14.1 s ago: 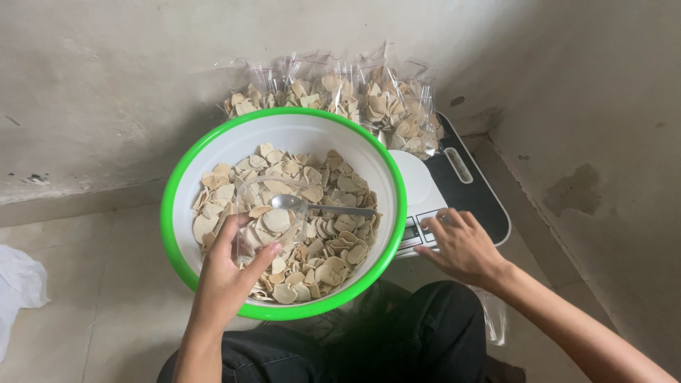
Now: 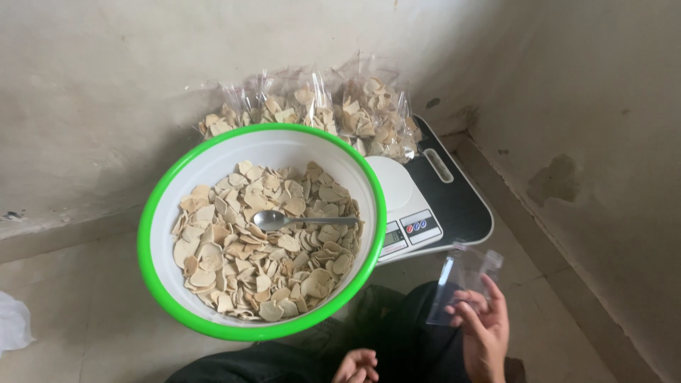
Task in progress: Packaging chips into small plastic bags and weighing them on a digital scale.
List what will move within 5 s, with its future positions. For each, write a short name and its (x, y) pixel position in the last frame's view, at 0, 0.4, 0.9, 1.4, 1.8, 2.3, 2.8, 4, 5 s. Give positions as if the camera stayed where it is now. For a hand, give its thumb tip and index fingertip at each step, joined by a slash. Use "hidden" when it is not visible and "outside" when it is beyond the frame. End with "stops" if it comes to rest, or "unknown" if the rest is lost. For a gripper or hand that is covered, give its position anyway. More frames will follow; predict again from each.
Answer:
empty clear zip bag: (462, 287) (400, 314) (386, 315) (384, 333) (386, 342) (385, 348) (380, 347) (358, 357) (367, 373)
left hand: (364, 368)/(371, 353) (389, 333)/(394, 329) (379, 353)/(371, 330) (377, 352)/(379, 346) (379, 356)/(376, 353) (384, 362)/(378, 356) (386, 367)/(355, 327) (357, 367)/(333, 344) outside/(336, 357)
right hand: (466, 309)/(484, 277) (414, 332)/(421, 298) (423, 332)/(429, 303) (387, 351)/(385, 330) (391, 348)/(387, 337) (393, 353)/(389, 348) (388, 349)/(392, 350) (404, 324)/(396, 309) (401, 269)/(410, 235)

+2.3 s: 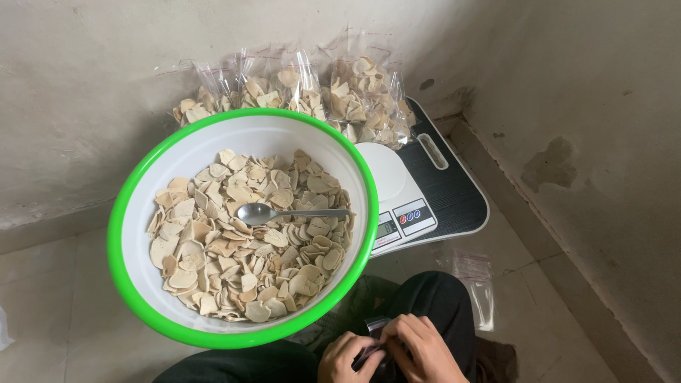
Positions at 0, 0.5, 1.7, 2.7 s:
empty clear zip bag: (381, 340) (377, 340) (354, 350) (363, 363)
left hand: (381, 355)/(375, 349) (383, 359)/(350, 321) (353, 359)/(328, 337) (366, 379)/(332, 348)
right hand: (389, 347)/(385, 342) (384, 341)/(388, 342) (401, 319)/(392, 302) (396, 259)/(405, 222)

